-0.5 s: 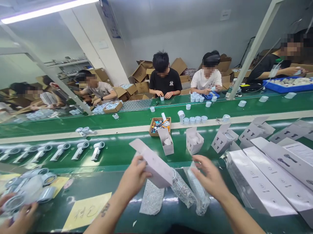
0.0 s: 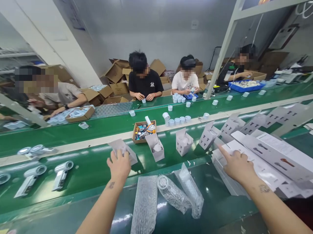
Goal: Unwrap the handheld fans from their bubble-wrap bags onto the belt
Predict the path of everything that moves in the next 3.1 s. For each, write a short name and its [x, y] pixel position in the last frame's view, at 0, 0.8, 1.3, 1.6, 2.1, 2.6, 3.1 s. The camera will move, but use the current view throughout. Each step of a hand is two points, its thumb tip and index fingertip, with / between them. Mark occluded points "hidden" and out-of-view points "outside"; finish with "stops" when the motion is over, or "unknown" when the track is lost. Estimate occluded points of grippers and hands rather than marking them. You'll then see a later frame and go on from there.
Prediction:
white product box: [125, 153] [135, 152] stops
bubble-wrapped handheld fan: [190, 189] [166, 172] [197, 178] [193, 181] hidden hidden hidden
white product box: [227, 170] [215, 159] [204, 176] [205, 179] [156, 185] [128, 167] [111, 155]
white product box: hidden hidden hidden hidden [221, 165] [191, 168] [187, 169]
left hand: [131, 158]/[131, 157] [166, 173]/[160, 163] [192, 178]/[185, 169] [204, 197]/[198, 178] [143, 189]/[143, 192] unknown
right hand: [227, 163]/[220, 147] [207, 171]/[214, 157] [198, 186]/[200, 172] [209, 186]/[204, 170] [217, 159]/[211, 147] [191, 175]/[195, 161] [192, 181]/[189, 165]

